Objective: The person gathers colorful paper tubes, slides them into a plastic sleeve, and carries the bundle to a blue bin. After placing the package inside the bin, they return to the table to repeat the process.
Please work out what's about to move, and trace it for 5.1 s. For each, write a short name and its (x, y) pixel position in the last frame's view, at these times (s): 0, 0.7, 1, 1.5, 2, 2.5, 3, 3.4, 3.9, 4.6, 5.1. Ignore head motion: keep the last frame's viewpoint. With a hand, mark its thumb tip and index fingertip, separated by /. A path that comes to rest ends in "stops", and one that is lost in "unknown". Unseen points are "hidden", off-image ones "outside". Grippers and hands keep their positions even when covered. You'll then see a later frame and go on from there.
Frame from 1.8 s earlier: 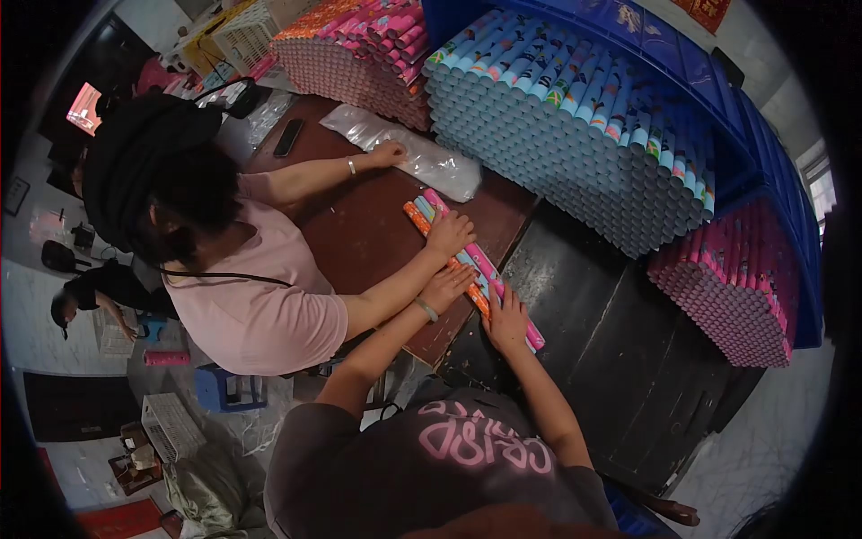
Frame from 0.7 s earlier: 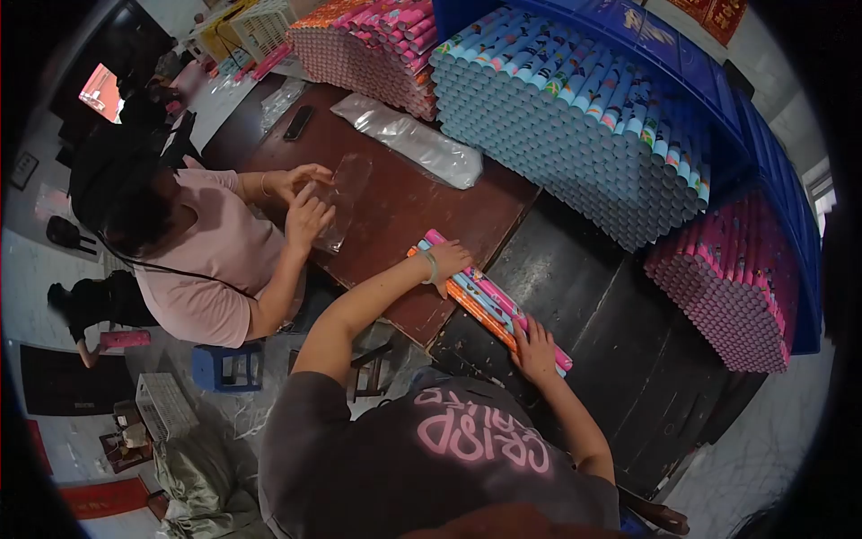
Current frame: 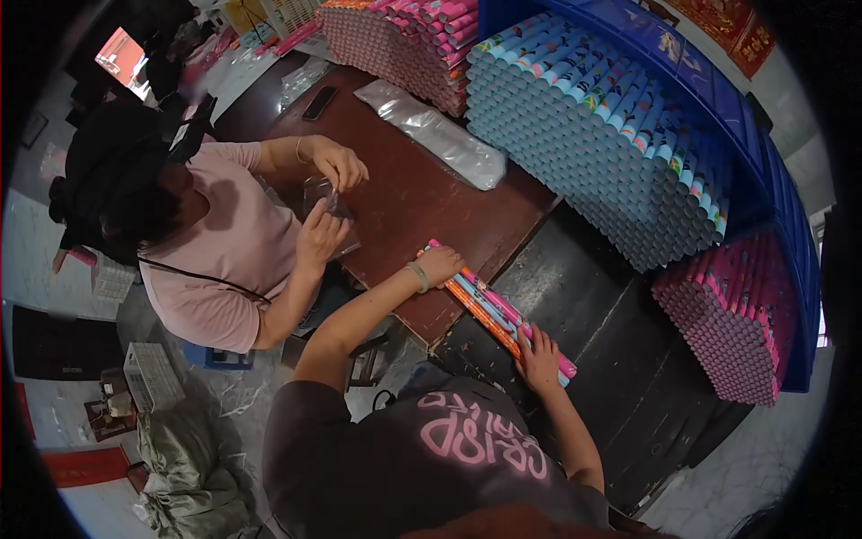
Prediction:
bundle of pink, blue and orange paper tubes: (496, 311) (483, 312) (482, 310) (485, 311) (485, 311) (485, 313) (501, 330) (545, 378) (557, 395) (535, 366) (535, 360)
clear plastic sleeve: (330, 213) (330, 213) (330, 213) (330, 213) (330, 213) (330, 213) (330, 213) (435, 270) (466, 292) (494, 309) (499, 318)
left hand: (445, 279)/(458, 266) (432, 285)/(444, 271) (429, 283)/(441, 271) (434, 280)/(442, 272) (432, 279)/(441, 270) (437, 279)/(442, 270) (458, 291)/(461, 285) (508, 351)/(524, 340) (536, 405)/(564, 366) (525, 391)/(555, 372) (498, 351)/(525, 313)
right hand: (519, 360)/(522, 329) (515, 361)/(515, 332) (515, 360)/(516, 331) (515, 359)/(518, 333) (515, 360)/(516, 332) (516, 361)/(518, 333) (528, 375)/(531, 347) (563, 427)/(572, 402) (572, 439)/(581, 416) (549, 415)/(558, 391) (549, 411)/(558, 387)

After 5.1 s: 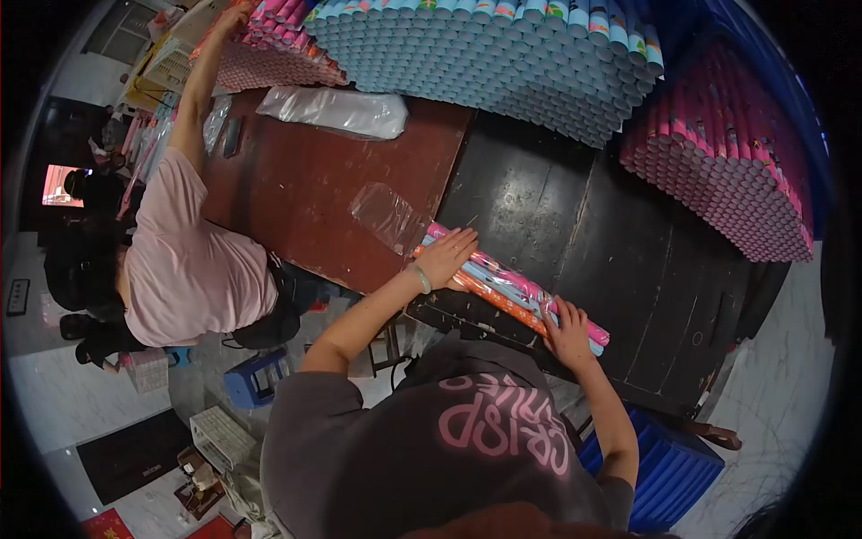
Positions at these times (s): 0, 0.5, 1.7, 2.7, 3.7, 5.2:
bundle of pink, blue and orange paper tubes: (509, 287) (508, 290) (483, 258) (490, 267) stops
clear plastic sleeve: (455, 256) (438, 269) (485, 268) (532, 278) (504, 267) (512, 274)
left hand: (466, 291)/(477, 242) (460, 292)/(467, 240) (544, 328)/(564, 297) (498, 301)/(517, 254) stops

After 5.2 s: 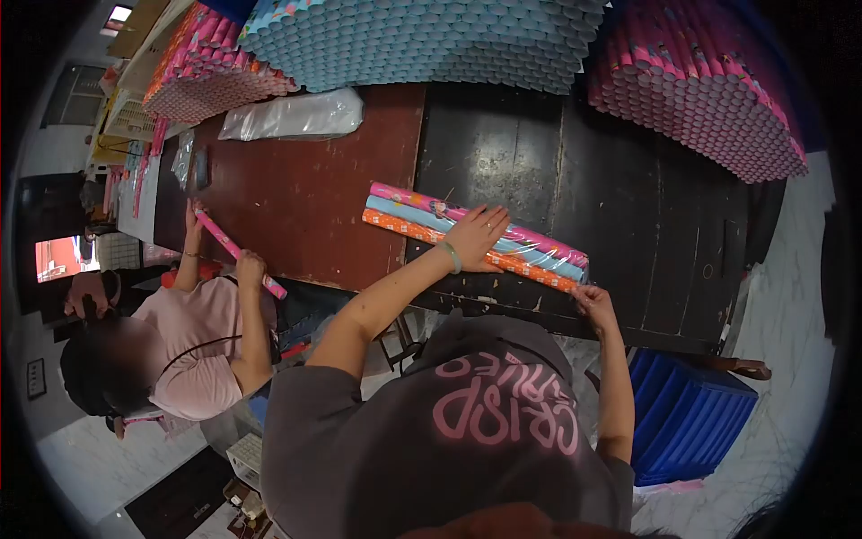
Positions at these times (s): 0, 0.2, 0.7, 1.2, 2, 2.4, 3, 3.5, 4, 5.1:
bundle of pink, blue and orange paper tubes: (477, 237) (479, 239) (484, 240) (495, 271) (507, 297) (538, 393) (579, 520) (616, 525) (646, 513) (675, 476)
clear plastic sleeve: (482, 240) (486, 241) (491, 242) (502, 283) (511, 302) (539, 397) (575, 522) (613, 526) (644, 516) (671, 480)
left hand: (499, 269)/(506, 219) (501, 270)/(509, 220) (504, 272)/(512, 221) (503, 308)/(527, 266) (500, 337)/(516, 303) (517, 333)/(533, 330) (615, 507)/(616, 506) (645, 506)/(644, 505) (669, 487)/(668, 486) (675, 483)/(675, 481)
right hand: (573, 291)/(572, 298) (583, 293)/(577, 293) (594, 300)/(581, 279) (592, 365)/(587, 361) (549, 383)/(545, 383) (539, 477)/(536, 471) outside/(507, 538) outside outside (668, 482)/(664, 481)

